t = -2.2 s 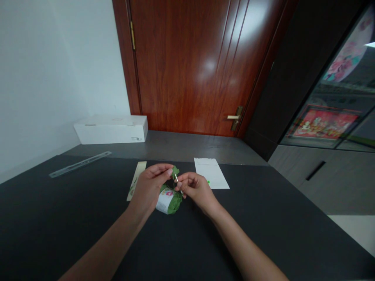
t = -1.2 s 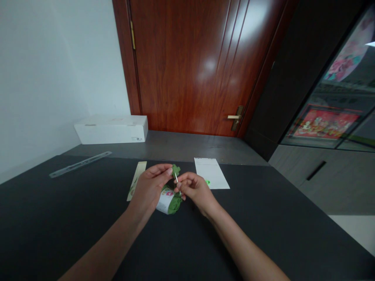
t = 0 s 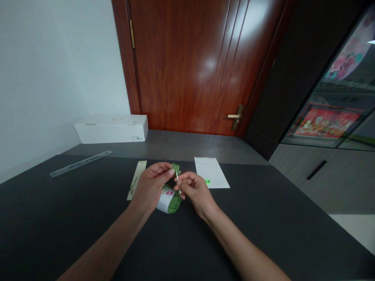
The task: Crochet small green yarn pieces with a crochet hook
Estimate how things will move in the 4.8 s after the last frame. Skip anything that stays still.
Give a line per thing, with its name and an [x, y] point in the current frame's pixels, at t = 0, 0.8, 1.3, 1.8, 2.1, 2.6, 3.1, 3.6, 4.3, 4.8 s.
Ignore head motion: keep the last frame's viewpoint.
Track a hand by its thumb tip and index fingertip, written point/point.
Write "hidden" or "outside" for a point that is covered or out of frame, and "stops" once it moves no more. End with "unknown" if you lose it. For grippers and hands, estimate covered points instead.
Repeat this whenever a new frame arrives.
right hand: [176, 181]/[178, 182] [178, 181]/[180, 182] [182, 181]/[182, 185] [183, 180]/[182, 184] [181, 179]/[182, 184] [185, 178]/[182, 182] [179, 179]/[181, 183] [180, 178]/[181, 183] [181, 179]/[182, 183] [184, 180]/[183, 185]

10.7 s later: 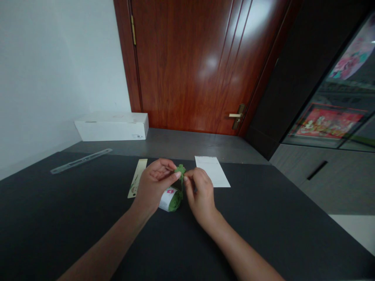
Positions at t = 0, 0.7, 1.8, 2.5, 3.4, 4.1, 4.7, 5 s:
left hand: [182, 175]/[175, 170] [181, 174]/[172, 167] [182, 176]/[175, 172] [180, 177]/[177, 175] [179, 172]/[171, 167] [177, 173]/[169, 166] [178, 175]/[174, 166] [176, 171]/[172, 166]
right hand: [187, 177]/[184, 183] [187, 178]/[184, 183] [188, 179]/[183, 183] [187, 177]/[184, 184] [183, 177]/[184, 178] [188, 173]/[187, 176] [183, 176]/[184, 188] [180, 179]/[178, 185]

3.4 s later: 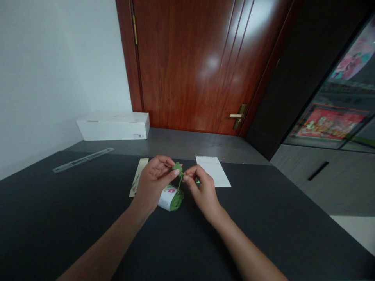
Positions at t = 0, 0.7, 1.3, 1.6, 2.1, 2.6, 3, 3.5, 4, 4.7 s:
right hand: [185, 176]/[185, 177] [190, 172]/[189, 175] [184, 175]/[185, 187] [182, 179]/[179, 184] [185, 177]/[180, 182] [188, 178]/[181, 182] [187, 179]/[180, 184] [186, 177]/[181, 187] [185, 178]/[182, 187] [189, 179]/[183, 182]

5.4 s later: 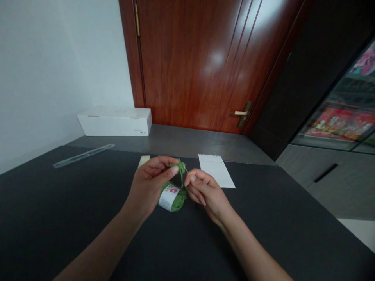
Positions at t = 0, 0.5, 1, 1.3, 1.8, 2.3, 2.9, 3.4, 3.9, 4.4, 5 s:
left hand: [179, 171]/[177, 164] [187, 176]/[183, 170] [186, 176]/[180, 171] [186, 173]/[179, 169] [186, 176]/[184, 168] [182, 171]/[181, 162] [181, 171]/[181, 162] [181, 169]/[181, 162] [181, 170]/[180, 163] [182, 172]/[179, 166] [183, 174]/[180, 168]
right hand: [190, 175]/[187, 185] [188, 179]/[190, 178] [190, 180]/[190, 182] [187, 181]/[188, 184] [189, 173]/[191, 178] [192, 180]/[185, 180] [192, 180]/[183, 176] [192, 181]/[182, 176] [191, 177]/[181, 179] [189, 176]/[179, 181] [189, 175]/[178, 183]

